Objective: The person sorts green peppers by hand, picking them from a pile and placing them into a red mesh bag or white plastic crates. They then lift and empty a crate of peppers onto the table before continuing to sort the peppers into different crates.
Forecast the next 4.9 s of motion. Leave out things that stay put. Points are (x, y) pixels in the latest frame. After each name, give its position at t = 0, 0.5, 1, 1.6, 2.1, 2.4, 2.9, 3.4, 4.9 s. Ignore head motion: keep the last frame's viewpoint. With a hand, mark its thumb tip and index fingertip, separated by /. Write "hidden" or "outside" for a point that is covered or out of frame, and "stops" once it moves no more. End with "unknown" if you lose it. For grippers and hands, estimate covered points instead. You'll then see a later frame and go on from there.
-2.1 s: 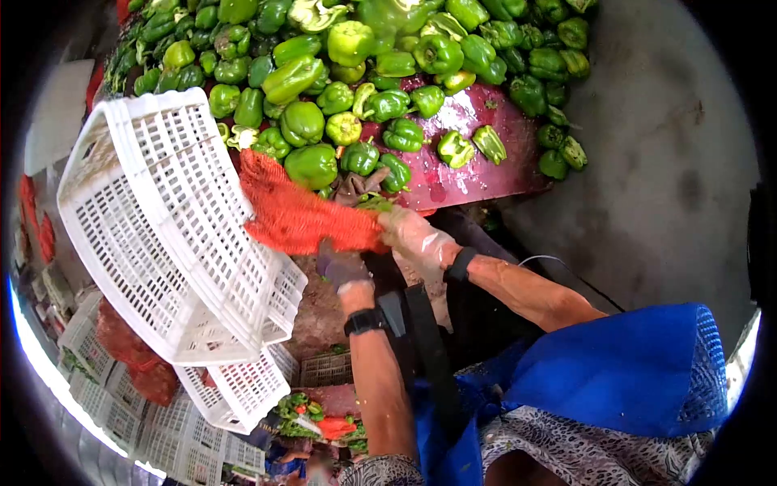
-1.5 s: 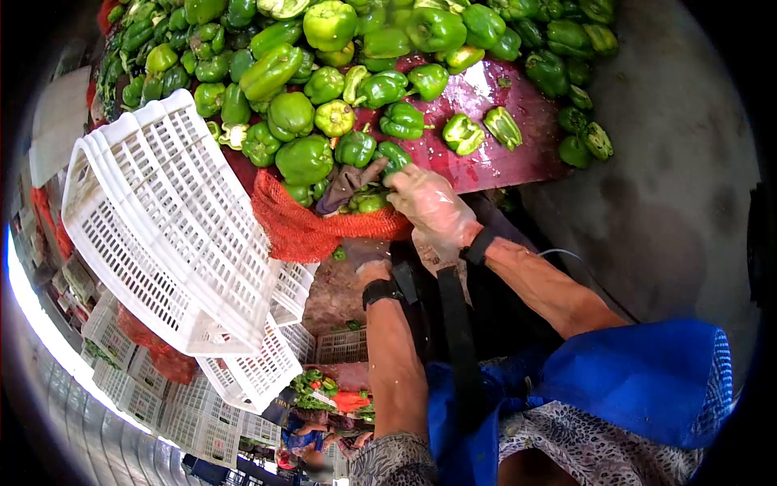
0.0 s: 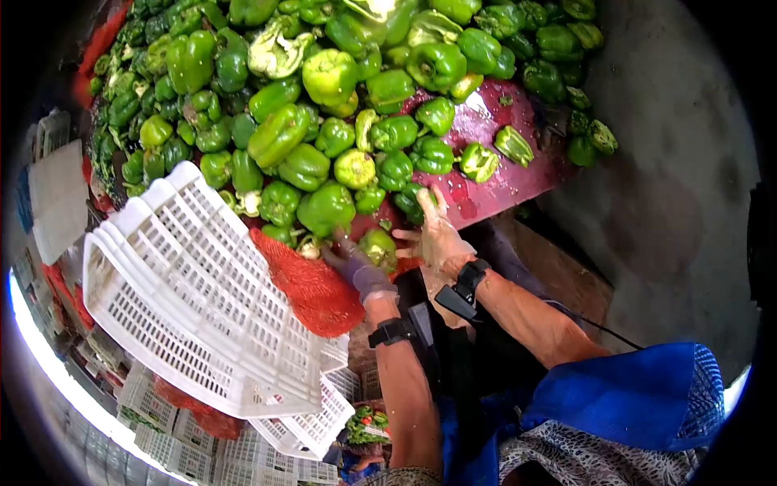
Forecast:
long orange-brown pepper: hidden hidden hidden hidden outside outside outside outside (368, 55)
small yellow-green pepper: hidden hidden hidden hidden (368, 89) (367, 121) stops
bunch of green peppers: (340, 182) (325, 162) (242, 107) hidden hidden hidden hidden hidden hidden
left hand: (344, 228)/(330, 237) (294, 211)/(326, 192) (211, 156)/(246, 125) (249, 138)/(241, 131) (275, 158)/(288, 146) (307, 140)/(297, 149) (482, 62)/(456, 76) (411, 50)/(422, 60) (309, 39)/(331, 10)
right hand: (423, 191)/(433, 193) (382, 146)/(386, 118) (267, 65)/(270, 54) (359, 29)/(365, 6) (319, 117)/(347, 85) (586, 33)/(596, 31) outside outside outside

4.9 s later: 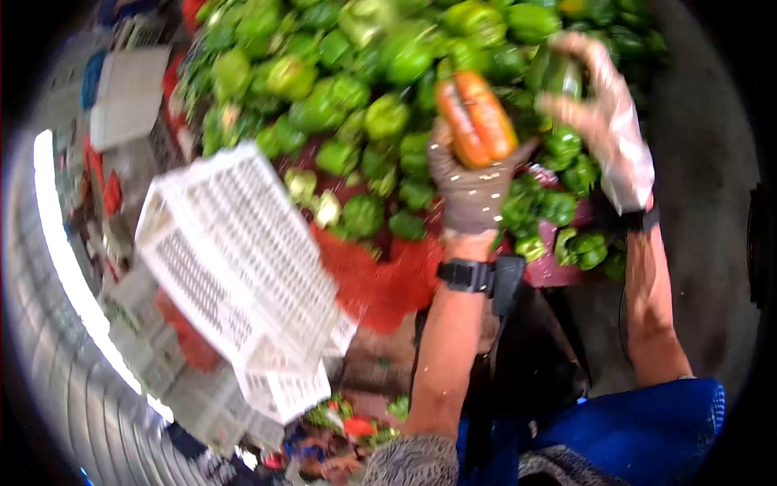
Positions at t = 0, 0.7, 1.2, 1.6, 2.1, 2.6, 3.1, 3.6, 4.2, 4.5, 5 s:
long orange-brown pepper: (476, 118) (362, 399) (331, 376) hidden hidden hidden hidden hidden hidden hidden hidden
long dark green pepper: (557, 78) (336, 403) (335, 387) hidden hidden hidden hidden hidden hidden hidden hidden
small yellow-green pepper: (453, 175) (453, 175) (453, 175) (453, 175) (453, 175) (457, 169) (424, 244) (379, 315) hidden hidden hidden
round green and yellow pepper: hidden (524, 121) (524, 121) (524, 121) (521, 116) (487, 145) (493, 232) (414, 311) (345, 379) hidden hidden
left hand: (442, 125)/(467, 92) (322, 418)/(328, 386) (311, 394)/(321, 375) (321, 347)/(333, 339) (439, 285)/(440, 278) (465, 178)/(443, 167) (407, 246)/(424, 231) (362, 320)/(380, 303) (337, 398)/(348, 377) (335, 376)/(342, 364) (410, 305)/(420, 303)
right hand: (544, 95)/(550, 43) (357, 428)/(332, 385) (393, 371)/(397, 340) (426, 316)/(436, 287) (530, 134)/(524, 92) (491, 180)/(482, 121) (503, 239)/(479, 206) (423, 318)/(407, 288) (367, 411)/(341, 388) (363, 402)/(354, 391) (552, 115)/(563, 93)

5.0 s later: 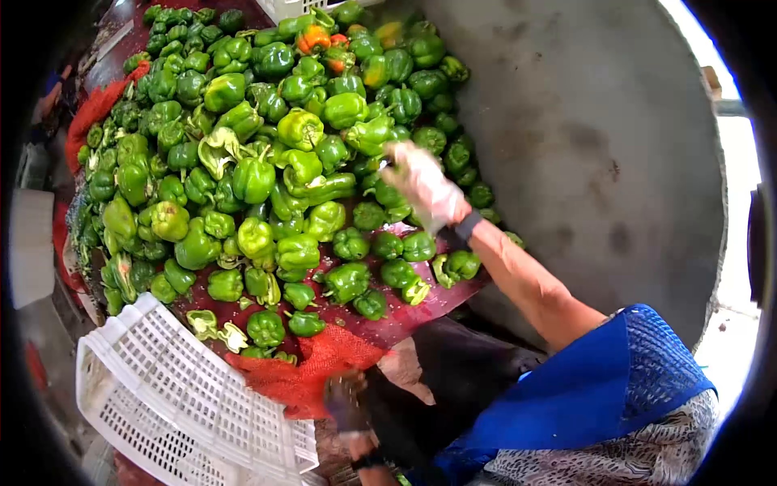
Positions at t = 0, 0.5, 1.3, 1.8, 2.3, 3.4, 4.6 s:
left hand: (344, 381)/(351, 375) (285, 261)/(294, 265) (162, 285)/(171, 272) (318, 250)/(325, 246) (336, 215)/(332, 219) (363, 186)/(358, 184) (331, 148)/(326, 144)
right hand: (379, 175)/(381, 155) (324, 136)/(321, 113) (276, 175)/(278, 154) (359, 167)/(370, 165) (392, 193)/(393, 183) (374, 172)/(367, 166) (348, 160)/(338, 154)

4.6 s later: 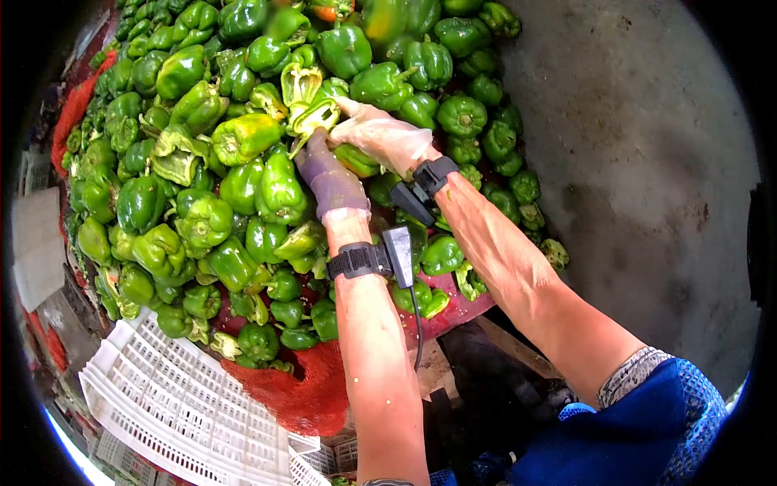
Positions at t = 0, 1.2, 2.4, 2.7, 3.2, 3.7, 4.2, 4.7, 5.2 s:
handful of broken pepper pieces: (314, 112) (295, 127) hidden hidden hidden hidden hidden hidden hidden
orange and green bell pepper: outside outside outside outside outside outside outside (319, 94) (319, 94)
green pepper with orange streak: (331, 7) (331, 7) (331, 7) (331, 7) (331, 7) (320, 5) (339, 57) (361, 121) (361, 121)
left hand: (317, 132)/(314, 123) (296, 154)/(328, 131) (324, 431)/(336, 427) (264, 355)/(277, 353) (179, 216)/(131, 209) (177, 215)/(134, 209) (304, 136)/(287, 109) (304, 151)/(289, 123) (305, 151)/(292, 123)
right hand: (341, 148)/(327, 140) (317, 137)/(321, 132) (328, 394)/(324, 389) (357, 155)/(365, 142) (370, 38)/(365, 32) (322, 9)/outside (302, 2)/outside outside outside

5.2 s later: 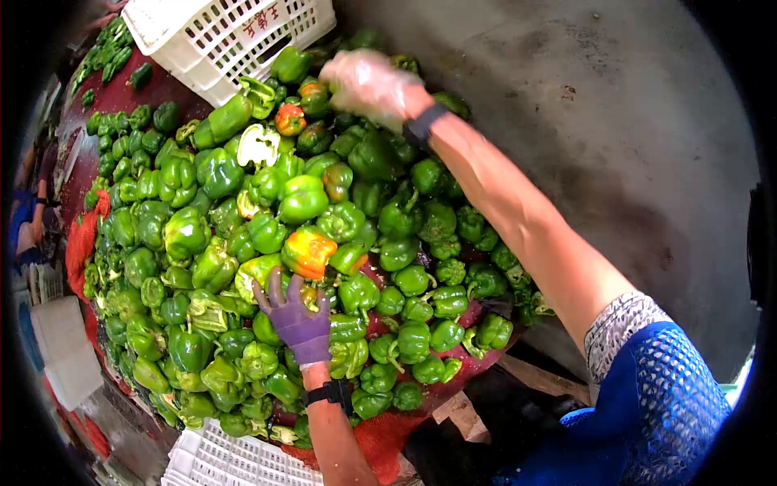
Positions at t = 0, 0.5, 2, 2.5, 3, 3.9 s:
yellow-orange and green pepper: hidden hidden (313, 226) (320, 210) stops
right hand: (335, 110)/(326, 95) (329, 102)/(324, 85) (343, 267)/(315, 243) (336, 154)/(343, 139) (305, 160)/(303, 153) (315, 65)/(317, 60)

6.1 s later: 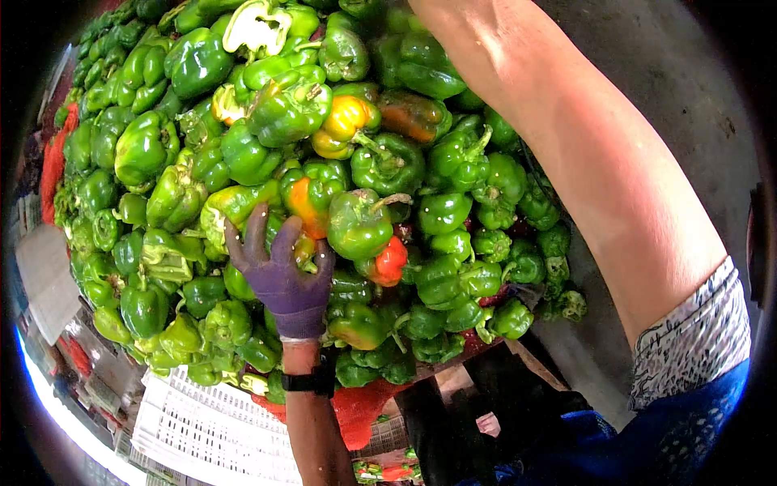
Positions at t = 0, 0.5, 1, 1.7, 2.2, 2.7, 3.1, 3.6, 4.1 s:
orange and green bell pepper: (312, 198) (312, 198) (283, 263) (337, 410) outside hidden hidden hidden hidden
small red and green pepper: (386, 260) (386, 260) (386, 260) (386, 260) (386, 260) (386, 260) (416, 245) (441, 319) (395, 362)
green and brownish-orange pepper: (413, 117) (399, 139) (385, 164) (422, 441) (340, 485) hidden hidden hidden hidden
yellow-orange and green pepper: (346, 124) (346, 124) (302, 173) (334, 455) outside hidden hidden hidden hidden
long lime-yellow pepper: hidden hidden hidden hidden (356, 327) (356, 327) (356, 327) (363, 371) (358, 397)

